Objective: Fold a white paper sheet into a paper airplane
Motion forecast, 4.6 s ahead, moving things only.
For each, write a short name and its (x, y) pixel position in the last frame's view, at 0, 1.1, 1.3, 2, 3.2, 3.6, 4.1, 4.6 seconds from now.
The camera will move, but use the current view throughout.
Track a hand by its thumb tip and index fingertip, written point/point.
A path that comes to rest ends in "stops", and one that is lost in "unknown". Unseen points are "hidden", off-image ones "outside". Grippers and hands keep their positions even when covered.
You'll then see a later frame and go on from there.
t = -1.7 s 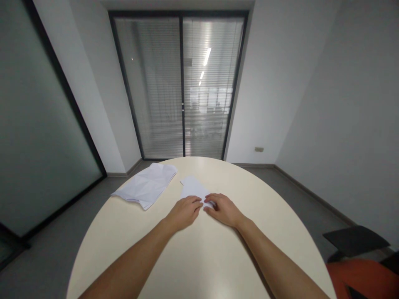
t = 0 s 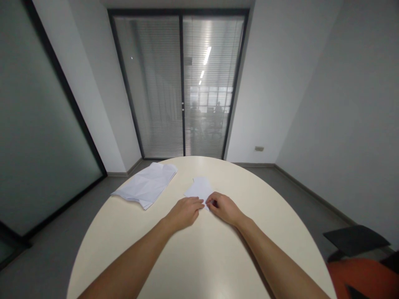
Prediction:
folded white paper sheet: (199, 192) (204, 207) (205, 206) (206, 204) (206, 202) stops
left hand: (197, 210)/(206, 208) (193, 204)/(196, 207) (196, 206)/(198, 207) (205, 214)/(203, 209) (204, 212)/(197, 198) (204, 211)/(196, 198) (203, 211)/(197, 198) (200, 210)/(196, 198)
right hand: (210, 204)/(206, 204) (207, 213)/(203, 198) (206, 213)/(203, 198) (208, 207)/(208, 193) (221, 198)/(222, 198) (221, 199)/(221, 199) (220, 198)/(214, 196) (214, 204)/(212, 201)

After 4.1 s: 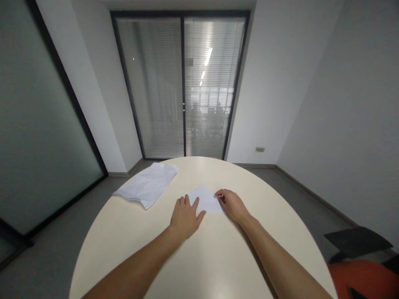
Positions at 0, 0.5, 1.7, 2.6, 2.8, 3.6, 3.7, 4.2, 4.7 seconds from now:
left hand: (204, 210)/(198, 198) (201, 210)/(197, 198) (196, 206)/(197, 205) (197, 208)/(200, 206) (197, 208)/(201, 206) (198, 205)/(199, 202) (197, 206)/(199, 202) (194, 199)/(194, 202) (188, 195)/(191, 194)
right hand: (221, 198)/(215, 196) (215, 204)/(213, 201) (213, 208)/(214, 194) (212, 207)/(212, 195) (212, 208)/(210, 196) (215, 202)/(211, 197) (217, 201)/(212, 196) (223, 198)/(219, 197) (225, 195)/(220, 193)

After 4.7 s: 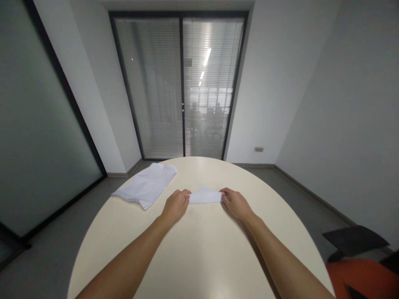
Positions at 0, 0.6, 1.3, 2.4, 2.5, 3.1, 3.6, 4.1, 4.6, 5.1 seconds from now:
left hand: (188, 196)/(191, 194) (188, 197)/(190, 197) (210, 213)/(208, 202) (204, 214)/(204, 204) (203, 214)/(204, 203) stops
right hand: (224, 195)/(220, 193) (224, 197)/(220, 195) (224, 196)/(219, 195) (202, 206)/(196, 198) (201, 207)/(195, 197) (208, 203)/(211, 193) (210, 202)/(215, 191) (202, 205)/(201, 194) (210, 201)/(215, 191) (202, 207)/(200, 196)

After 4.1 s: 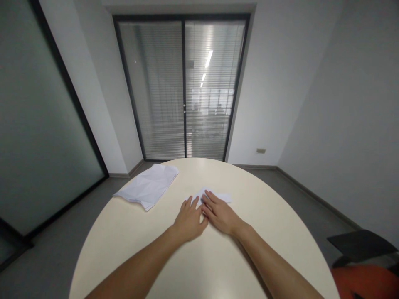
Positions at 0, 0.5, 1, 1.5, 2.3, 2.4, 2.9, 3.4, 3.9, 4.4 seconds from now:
left hand: (206, 217)/(205, 204) (207, 218)/(205, 202) (206, 217)/(205, 201) (208, 218)/(206, 202) (207, 218)/(206, 202) (207, 218)/(206, 202) (199, 208)/(198, 203) (199, 206)/(198, 205) (198, 205)/(198, 201) (194, 202)/(197, 198)
right hand: (203, 207)/(202, 196) (212, 203)/(217, 193) (203, 209)/(201, 198) (211, 203)/(215, 194) (208, 205)/(211, 195) (210, 204)/(212, 194) (213, 207)/(208, 197) (213, 206)/(208, 198) (212, 201)/(206, 198) (210, 202)/(205, 196)

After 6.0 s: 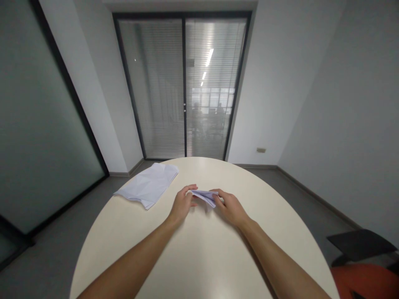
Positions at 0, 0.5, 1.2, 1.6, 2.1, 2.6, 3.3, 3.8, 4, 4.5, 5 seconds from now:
folded white paper sheet: (205, 197) (208, 195) (203, 196) (205, 200) (205, 204) (208, 213) (209, 214) (209, 211) (210, 211) (208, 211) (203, 205)
left hand: (194, 192)/(198, 188) (197, 191)/(198, 190) (191, 197)/(197, 192) (200, 205)/(204, 200) (201, 214)/(202, 207) (206, 224)/(207, 215) (207, 224)/(210, 205) (208, 222)/(208, 205) (208, 222)/(209, 204) (208, 222)/(207, 203) (199, 213)/(199, 197)
right hand: (214, 196)/(208, 193) (211, 201)/(210, 189) (214, 201)/(205, 199) (208, 213)/(202, 212) (206, 219)/(205, 217) (213, 208)/(204, 199) (210, 207)/(208, 194) stops

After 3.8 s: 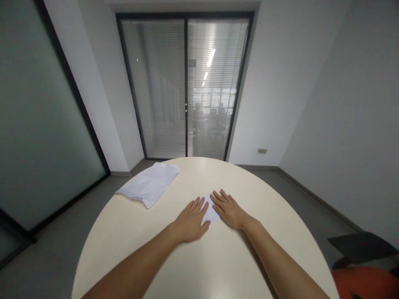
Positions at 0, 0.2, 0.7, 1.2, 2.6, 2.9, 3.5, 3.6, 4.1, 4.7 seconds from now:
folded white paper sheet: (211, 211) (211, 211) (209, 211) (204, 204) (204, 207) (204, 207) (205, 204) stops
left hand: (209, 222)/(209, 204) (209, 222)/(210, 204) (209, 221)/(208, 203) (201, 213)/(201, 197) (204, 217)/(204, 199) (205, 216)/(205, 197) (203, 214)/(207, 201) (203, 215)/(207, 201) (205, 209)/(207, 202) (202, 205)/(204, 202)
right hand: (213, 206)/(210, 196) (215, 205)/(211, 195) (212, 207)/(207, 196) (213, 206)/(209, 196) (210, 212)/(206, 197) (209, 215)/(207, 197) (210, 212)/(201, 202) (210, 213)/(202, 202) (210, 208)/(203, 202) (213, 202)/(211, 205)

